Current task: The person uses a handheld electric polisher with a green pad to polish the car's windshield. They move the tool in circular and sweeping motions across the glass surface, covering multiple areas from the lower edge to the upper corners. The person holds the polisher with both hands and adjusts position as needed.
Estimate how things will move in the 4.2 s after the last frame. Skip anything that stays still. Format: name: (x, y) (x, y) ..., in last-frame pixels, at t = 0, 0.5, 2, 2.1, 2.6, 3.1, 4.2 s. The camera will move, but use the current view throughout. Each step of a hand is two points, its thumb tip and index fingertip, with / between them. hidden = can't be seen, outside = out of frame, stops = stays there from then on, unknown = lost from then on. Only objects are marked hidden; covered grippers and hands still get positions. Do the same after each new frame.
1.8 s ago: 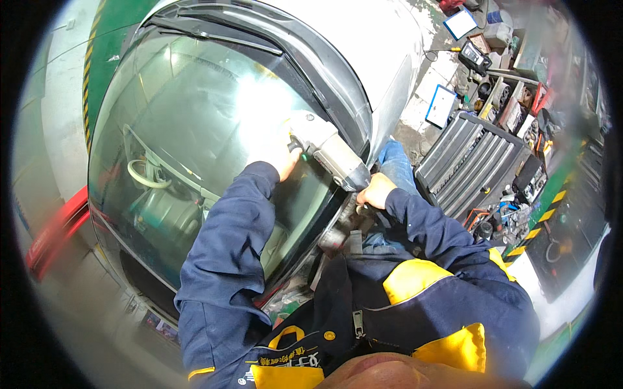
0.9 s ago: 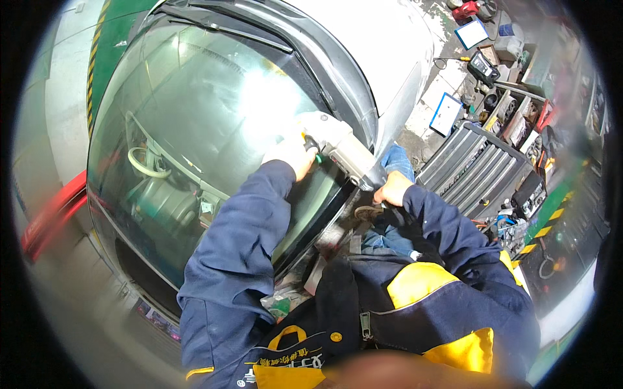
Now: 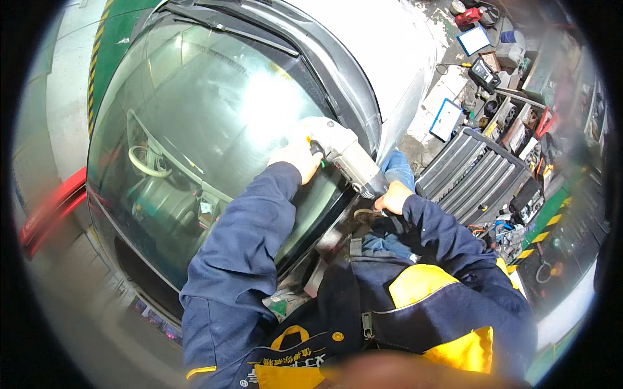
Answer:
electric polisher with green pad: (349, 159) (350, 156) (332, 155) (326, 161) (336, 150) (338, 149) (348, 161)
left hand: (317, 157)/(300, 142) (319, 148)/(308, 131) (302, 151)/(287, 139) (296, 162)/(278, 157) (307, 146)/(288, 148) (309, 145)/(289, 144) (318, 158)/(301, 159)
right hand: (375, 206)/(387, 201) (374, 204)/(384, 198) (354, 203)/(364, 197) (350, 209)/(359, 203) (357, 196)/(366, 191) (357, 198)/(368, 188) (371, 211)/(381, 206)

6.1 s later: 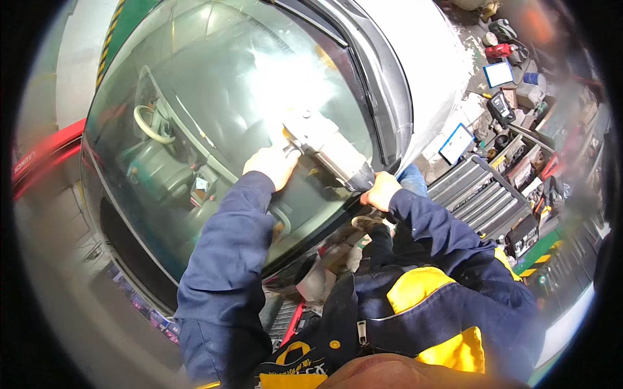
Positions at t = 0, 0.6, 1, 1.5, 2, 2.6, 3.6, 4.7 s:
electric polisher with green pad: (331, 151) (363, 121) (277, 165) (201, 242) (215, 186) (325, 88) (168, 235) (291, 71)
left hand: (302, 153)/(287, 157) (330, 118)/(313, 123) (243, 179)/(229, 184) (188, 259)/(185, 262) (195, 206)/(192, 207) (289, 91)/(280, 97) (164, 253)/(165, 257) (254, 77)/(249, 86)
right hand: (365, 199)/(374, 192) (386, 175)/(396, 169) (320, 205)/(325, 190) (243, 251)/(246, 243) (267, 211)/(275, 198) (358, 138)/(364, 134) (203, 233)/(206, 222) (335, 114)/(343, 111)

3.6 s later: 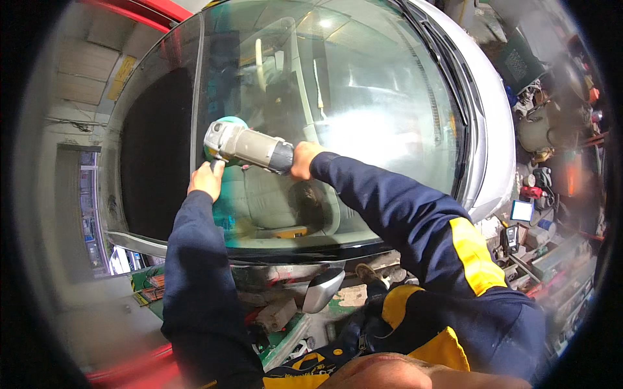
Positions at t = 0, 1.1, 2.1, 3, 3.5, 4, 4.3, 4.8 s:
electric polisher with green pad: (250, 147) (443, 114) (360, 85) (391, 82) (392, 80) (400, 84) (368, 81) (440, 89)
left hand: (223, 161)/(213, 167) (424, 99)/(410, 101) (332, 83)/(313, 87) (367, 78)/(348, 83) (368, 76)/(348, 81) (377, 82)/(358, 83) (344, 79)/(322, 83) (420, 82)/(409, 85)
right hand: (300, 172)/(305, 166) (450, 160)/(453, 162) (388, 130)/(392, 130) (419, 125)/(423, 126) (421, 121)/(425, 121) (425, 126)/(430, 128) (398, 122)/(404, 123) (456, 130)/(461, 131)

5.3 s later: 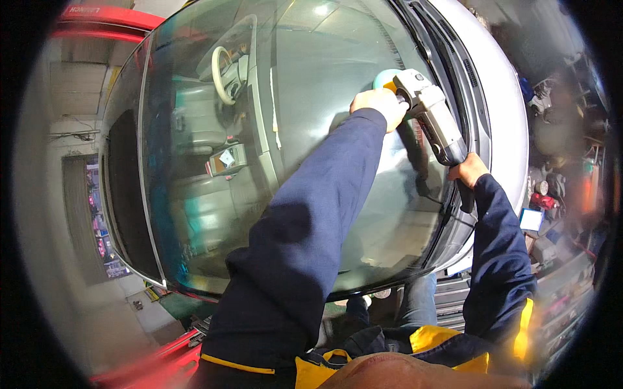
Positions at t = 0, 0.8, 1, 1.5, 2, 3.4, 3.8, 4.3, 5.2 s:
electric polisher with green pad: (433, 117) (246, 104) (202, 111) (207, 101) (379, 80) (196, 154) (264, 138) (420, 132) (342, 119)
left hand: (405, 104)/(388, 107) (213, 118)/(207, 124) (176, 128)/(174, 134) (181, 115)/(179, 122) (342, 69)/(328, 73) (172, 167)/(169, 172) (228, 148)/(218, 151) (385, 130)/(372, 124) (302, 121)/(289, 125)
right hand: (451, 176)/(458, 173) (297, 146)/(311, 139) (247, 144)/(260, 135) (251, 134)/(264, 126) (408, 135)/(413, 135) (242, 186)/(252, 180) (310, 189)/(324, 184) (435, 193)/(445, 192) (389, 179)/(398, 175)

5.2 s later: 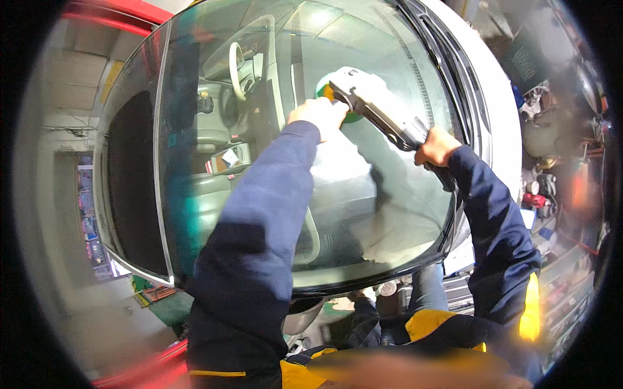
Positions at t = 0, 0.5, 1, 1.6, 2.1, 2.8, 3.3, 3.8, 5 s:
electric polisher with green pad: (379, 107) (387, 111) (395, 112) (419, 113) (299, 129) (308, 137) (449, 126) (421, 118) (396, 122)
left hand: (344, 106)/(325, 111) (350, 109)/(335, 117) (361, 105)/(346, 112) (388, 107)/(369, 112) (260, 140)/(245, 146) (268, 145)/(252, 149) (425, 114)/(407, 115) (394, 113)/(374, 111) (361, 119)/(344, 119)
right hand: (418, 160)/(424, 158) (425, 165)/(432, 162) (428, 164)/(435, 160) (441, 169)/(448, 168) (345, 181)/(357, 174) (351, 188)/(362, 183) (459, 180)/(463, 181) (438, 174)/(444, 174) (421, 181)/(429, 178)

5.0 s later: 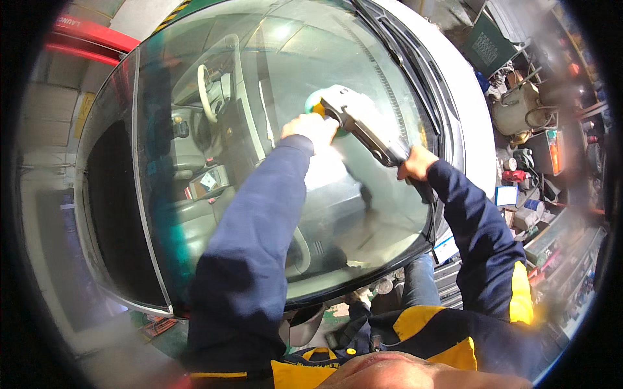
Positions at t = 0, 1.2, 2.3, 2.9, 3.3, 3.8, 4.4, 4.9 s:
electric polisher with green pad: (366, 124) (362, 109) (369, 99) (426, 120) (404, 135) (231, 151) (327, 155) (431, 165)
left hand: (332, 125)/(316, 128) (335, 117)/(316, 118) (345, 100)/(326, 107) (406, 109)/(392, 112) (379, 126)/(361, 132) (199, 170)/(191, 178) (292, 163)/(273, 167) (415, 152)/(397, 155)
right hand: (398, 175)/(405, 171) (399, 156)/(404, 154) (407, 148)/(411, 147) (440, 167)/(445, 166) (421, 186)/(426, 184) (289, 186)/(296, 176) (367, 206)/(375, 199) (438, 212)/(442, 211)

